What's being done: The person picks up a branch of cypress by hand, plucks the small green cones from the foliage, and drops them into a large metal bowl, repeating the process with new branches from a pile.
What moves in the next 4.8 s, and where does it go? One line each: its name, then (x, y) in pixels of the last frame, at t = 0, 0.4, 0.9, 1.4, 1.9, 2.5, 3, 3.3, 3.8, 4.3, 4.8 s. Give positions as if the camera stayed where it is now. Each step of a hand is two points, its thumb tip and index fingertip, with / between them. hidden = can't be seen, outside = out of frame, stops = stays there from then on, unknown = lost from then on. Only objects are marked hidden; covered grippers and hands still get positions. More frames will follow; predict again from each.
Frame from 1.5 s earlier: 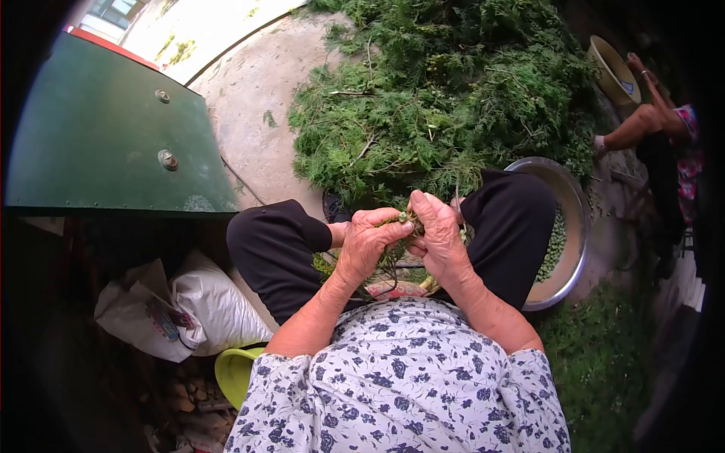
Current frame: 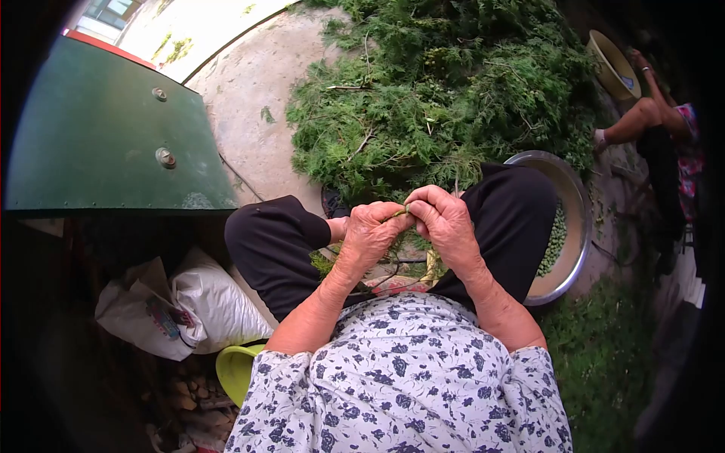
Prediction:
cypress branch with thin brown stem: (379, 251) (381, 227) (398, 218) (391, 208) (398, 204) (404, 234) (401, 241) (408, 236) (405, 234) (403, 233) (403, 228)
handful of pale green cones: hidden hidden (414, 160) (407, 164) (401, 174) (407, 186) (413, 196) (416, 203) (421, 201) (427, 200) (433, 199)
left hand: (410, 219)/(405, 214) (366, 180)/(368, 182) (357, 159)/(357, 161) (352, 168)/(338, 151) (397, 191)/(400, 194) (404, 208)/(399, 219) (411, 214)/(413, 212) (410, 212)/(413, 215) (408, 213)/(396, 226) (405, 214)/(412, 211) (394, 201)/(398, 200)
right hand: (412, 206)/(411, 200) (574, 197)/(575, 185) (569, 209)/(568, 199) (418, 223)/(418, 231) (402, 232)/(403, 239) (407, 200)/(413, 178) (403, 195)/(411, 196) (423, 178)/(413, 192) (418, 183)/(408, 193) (426, 185)/(413, 196) (444, 180)/(431, 177)

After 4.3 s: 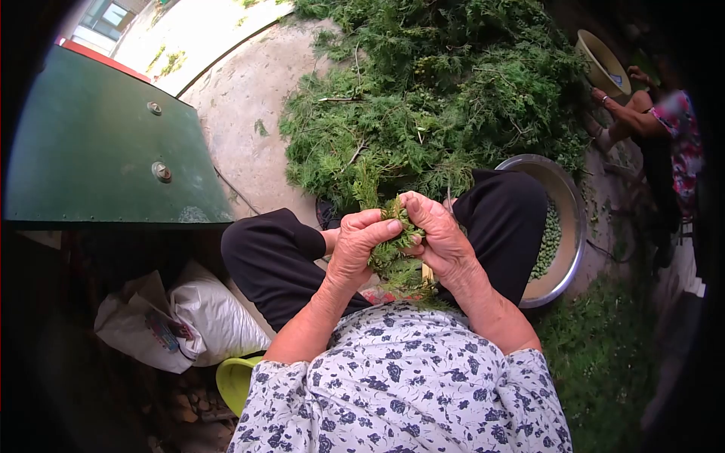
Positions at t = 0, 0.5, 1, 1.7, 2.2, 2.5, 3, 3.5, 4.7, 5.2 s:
cypress branch with thin brown stem: (394, 242) (394, 237) (374, 239) (377, 227) (394, 233) (411, 237) (389, 223) (337, 201) (377, 157) (407, 229)
handful of pale green cones: (417, 210) (422, 208) (570, 219) hidden hidden hidden hidden hidden hidden hidden
left hand: (396, 224)/(403, 221) (384, 211)/(389, 211) (325, 174)/(338, 179) (304, 163)/(317, 164) (405, 225)/(381, 227) (424, 246)/(417, 242) (389, 216)/(386, 213) (290, 177)/(309, 179) (267, 88)/(279, 91) (225, 96)/(233, 93)
right hand: (415, 195)/(403, 206) (432, 189)/(420, 186) (578, 212)/(579, 199) (487, 220)/(473, 214) (435, 217)/(428, 217) (430, 216)/(424, 215) (571, 213)/(563, 206) (565, 224)/(566, 218) (428, 161)/(425, 164) (428, 216)/(435, 215)

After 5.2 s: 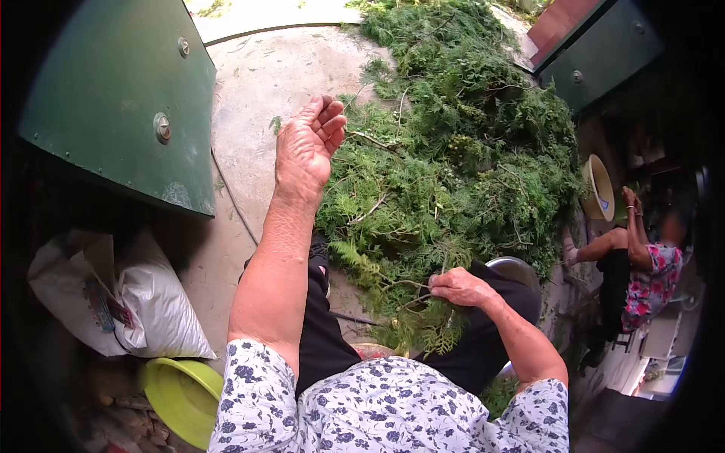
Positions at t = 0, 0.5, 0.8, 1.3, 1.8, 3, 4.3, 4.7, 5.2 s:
bushy cypress branch with cones: hidden hidden (448, 172) (448, 172) (466, 148) (429, 161) (458, 180) stops
left hand: (317, 100)/(325, 101) (307, 103)/(314, 104) (328, 104)/(334, 105) (373, 109)/(379, 110) (431, 158)/(432, 161) (431, 147)/(430, 153) (467, 164)/(470, 166) (469, 166)/(470, 163) (469, 170)/(471, 172)
right hand: (432, 292)/(435, 291) (495, 57)/(481, 52) (470, 197)/(466, 196) (434, 185)/(438, 183) (482, 149)/(476, 153) (479, 162)/(484, 145) (488, 148)/(476, 156) (498, 145)/(485, 147) (491, 149)/(486, 144)

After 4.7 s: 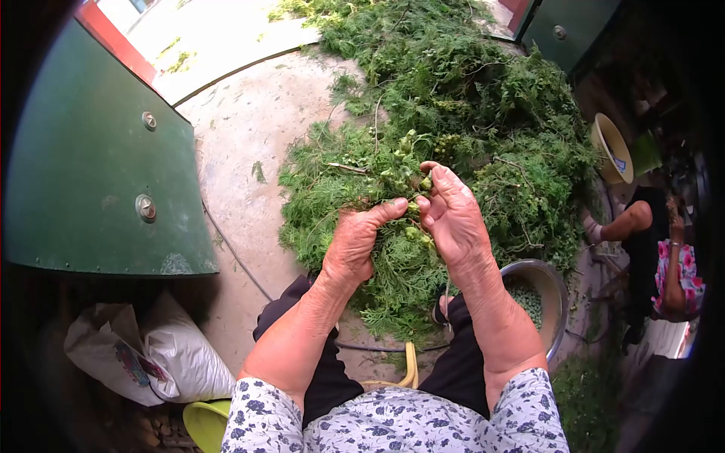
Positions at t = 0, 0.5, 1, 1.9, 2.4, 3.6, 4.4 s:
handful of green cones: (426, 183) hidden hidden hidden hidden hidden (455, 184)
left hand: (405, 204)/(410, 195) (408, 207)/(414, 205) (390, 197)/(392, 193) (404, 202)/(402, 190) (409, 211)/(405, 198) (409, 206)/(403, 195) (403, 205)/(401, 221)
right hand: (443, 162)/(430, 167) (434, 171)/(429, 164) (441, 179)/(440, 183) (423, 191)/(419, 182) (417, 197)/(419, 198) (425, 197)/(428, 187) (462, 171)/(449, 174)

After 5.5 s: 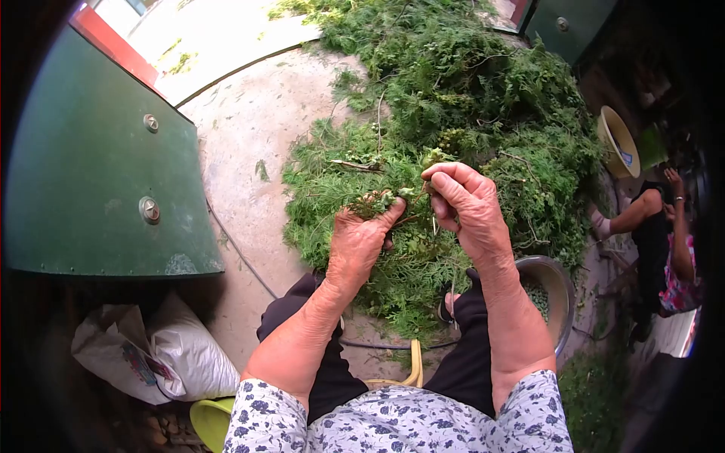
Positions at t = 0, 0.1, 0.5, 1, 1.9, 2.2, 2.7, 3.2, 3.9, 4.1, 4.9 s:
bushy cypress branch with cones: (399, 221) (399, 221) (399, 226) (399, 238) (405, 286) (420, 312) (409, 350) (387, 382) (392, 366) (397, 363) (380, 349)
handful of green cones: hidden hidden (428, 212) (513, 202) hidden hidden hidden hidden hidden hidden hidden
left hand: (400, 206)/(404, 202) (396, 215)/(404, 197) (407, 208)/(403, 215) (408, 211)/(405, 201) (421, 266)/(409, 230) (449, 306)/(432, 266) (439, 340)/(431, 323) (408, 379)/(408, 365) (403, 358)/(400, 349) (391, 347)/(396, 339) (381, 340)/(396, 332)
right hand: (439, 175)/(429, 175) (417, 194)/(419, 182) (421, 187)/(417, 200) (520, 180)/(506, 188) (559, 321)/(562, 317) (559, 333)/(568, 322) (445, 387)/(454, 372) (404, 369)/(404, 362) (435, 330)/(429, 330) (506, 338)/(506, 327) (407, 347)/(417, 333)

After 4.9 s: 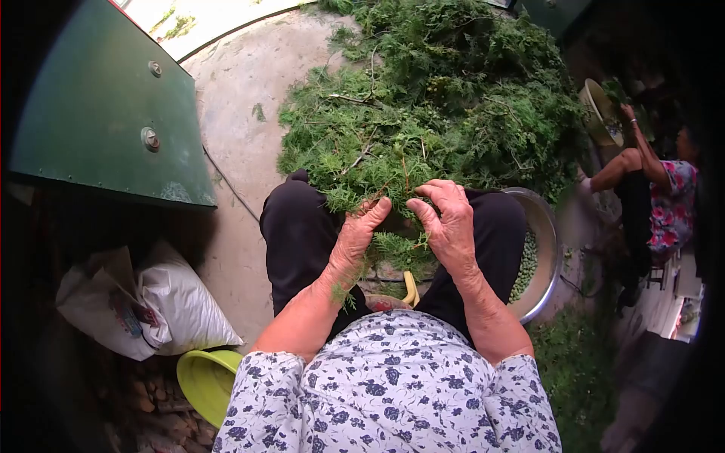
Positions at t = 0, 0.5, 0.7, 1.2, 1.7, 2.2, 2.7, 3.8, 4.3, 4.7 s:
bushy cypress branch with cones: (387, 215) (382, 210) (383, 215) (387, 214) (389, 213) (386, 215) (388, 215) (393, 221) (395, 231) (399, 231)
left hand: (389, 198)/(401, 199) (375, 189)/(373, 187) (394, 197)/(386, 191) (395, 204)/(393, 194) (399, 206)/(399, 202) (387, 196)/(384, 190) (395, 204)/(393, 197) (398, 208)/(397, 208) (401, 219)/(390, 213) (406, 222)/(401, 223)
right hand: (414, 205)/(422, 192) (399, 214)/(401, 206) (391, 224)/(392, 216) (403, 201)/(408, 183) (402, 196)/(405, 190) (435, 185)/(428, 181) (405, 202)/(410, 186) (447, 174)/(434, 182) (400, 218)/(397, 195) (422, 190)/(415, 191)

